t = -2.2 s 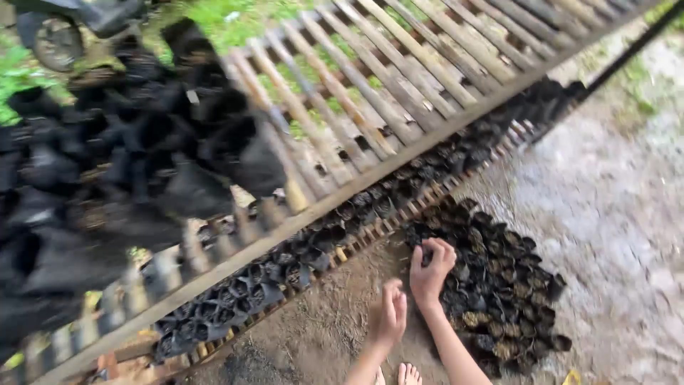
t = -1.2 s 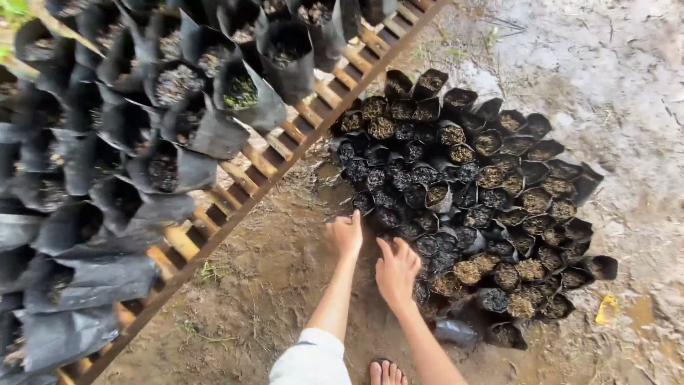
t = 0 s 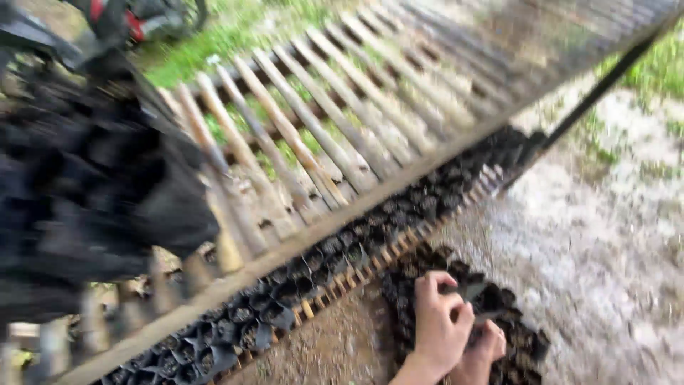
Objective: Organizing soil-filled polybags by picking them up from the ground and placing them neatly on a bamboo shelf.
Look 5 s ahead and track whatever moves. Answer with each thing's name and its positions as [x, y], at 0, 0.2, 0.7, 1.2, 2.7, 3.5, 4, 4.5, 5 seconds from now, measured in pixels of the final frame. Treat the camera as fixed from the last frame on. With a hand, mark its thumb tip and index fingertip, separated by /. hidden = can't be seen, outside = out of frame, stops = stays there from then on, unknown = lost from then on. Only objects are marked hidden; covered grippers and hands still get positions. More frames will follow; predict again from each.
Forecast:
black soil-filled polybag: [470, 308] [494, 289] [360, 255] [279, 243] [227, 88] [209, 82] [201, 74] stops
left hand: [467, 302]/[462, 315] [486, 295]/[473, 314] [307, 279]/[306, 299] [217, 261]/[215, 291] [254, 148]/[208, 120] [248, 150]/[211, 115] [253, 151]/[217, 115] [252, 151]/[220, 114] [253, 152]/[224, 116]
right hand: [458, 327]/[480, 322] [465, 303]/[479, 291] [336, 286]/[378, 258] [272, 290]/[306, 241] [223, 126]/[239, 84] [214, 118]/[222, 82] [208, 112]/[218, 76] [207, 112]/[215, 74] [202, 110]/[215, 75]

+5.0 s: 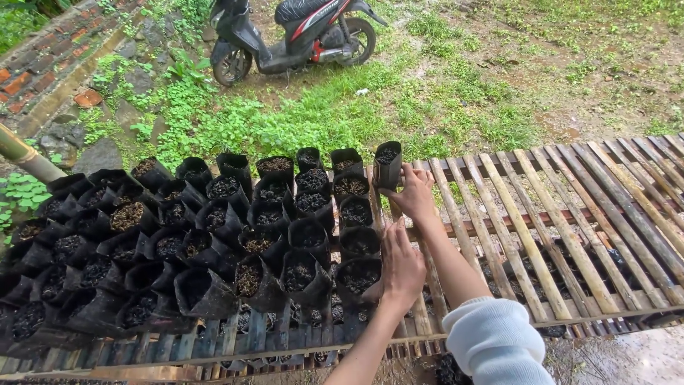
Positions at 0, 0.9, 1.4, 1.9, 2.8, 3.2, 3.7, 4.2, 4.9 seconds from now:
left hand: [412, 252]/[403, 219] [416, 246]/[407, 225] [424, 282]/[419, 266] [436, 301]/[433, 284] [429, 298]/[428, 282] [433, 303]/[431, 290] outside outside outside
right hand: [378, 193]/[396, 171] [421, 237]/[437, 211] [443, 275]/[446, 256] [450, 274]/[452, 261] [448, 270]/[449, 259] [447, 274]/[449, 265] [510, 382]/[520, 378] outside outside

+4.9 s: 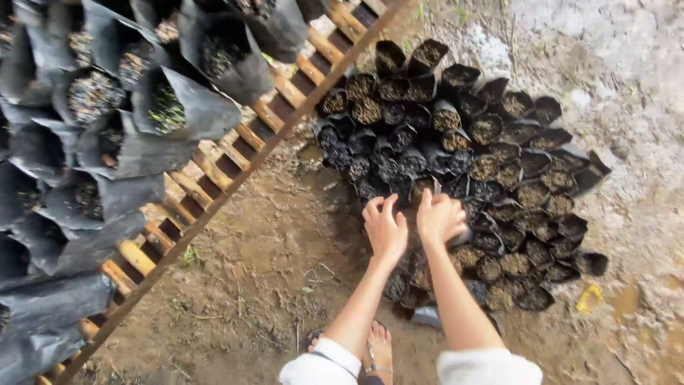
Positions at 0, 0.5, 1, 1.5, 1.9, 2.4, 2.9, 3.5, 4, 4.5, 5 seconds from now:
black soil-filled polybag: [423, 191] [437, 192] hidden hidden hidden hidden hidden hidden hidden hidden hidden
left hand: [398, 217]/[396, 199] [452, 211]/[429, 181] unknown
right hand: [426, 193]/[431, 204] [457, 191]/[458, 203] unknown

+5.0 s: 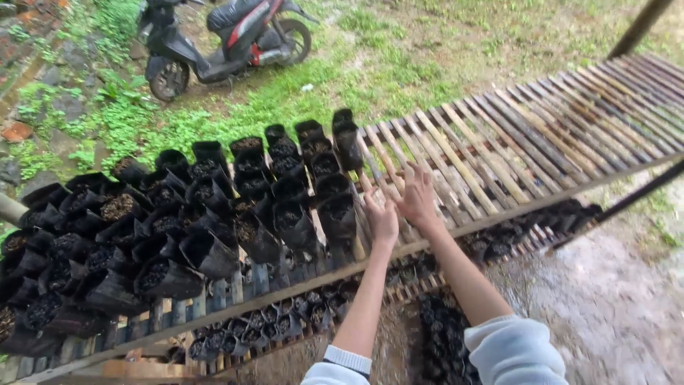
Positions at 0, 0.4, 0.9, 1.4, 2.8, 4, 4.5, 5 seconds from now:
black soil-filled polybag: hidden hidden hidden [428, 311] [408, 311] [489, 221] [413, 184] [395, 181]
left hand: [392, 206]/[379, 189] [425, 251]/[418, 235] [413, 336]/[417, 332] [408, 319]/[408, 316] [413, 322]/[401, 310] [500, 238]/[479, 223] [441, 202]/[409, 191] [417, 194]/[388, 191]
right hand: [388, 193]/[398, 174] [475, 235]/[491, 229] [456, 338]/[460, 343] [430, 315]/[433, 315] [409, 316]/[410, 313] [489, 243]/[501, 242] [424, 230]/[430, 193] [392, 207]/[397, 176]

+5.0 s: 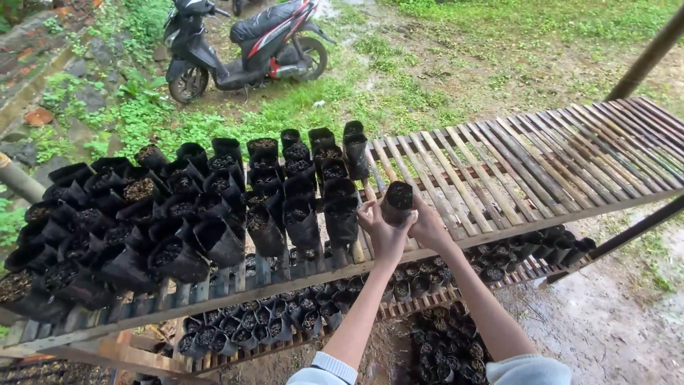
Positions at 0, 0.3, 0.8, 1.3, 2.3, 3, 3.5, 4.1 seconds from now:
black soil-filled polybag: [397, 203] [387, 183] [368, 169] stops
left hand: [415, 217]/[389, 211] [394, 212]/[372, 193] [381, 207]/[361, 189] [384, 216]/[366, 191] [385, 222]/[369, 191] stops
right hand: [392, 226]/[398, 199] [377, 207]/[391, 188] [359, 190]/[372, 172] [355, 186]/[378, 173] [360, 187]/[381, 176] [359, 184]/[378, 178] [364, 179]/[380, 175] [369, 179]/[382, 168]

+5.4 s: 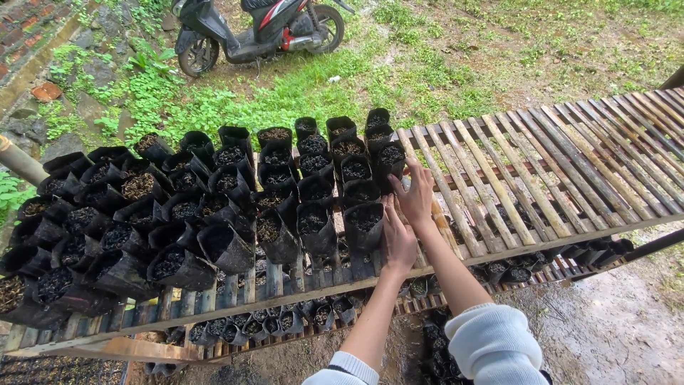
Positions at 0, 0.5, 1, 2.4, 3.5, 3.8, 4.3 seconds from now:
right hand: [387, 177]/[404, 160] [386, 177]/[402, 162] [412, 164]/[416, 156] [386, 148]/[389, 143] [395, 129]/[401, 125] [404, 132]/[395, 145] [408, 132]/[392, 148]

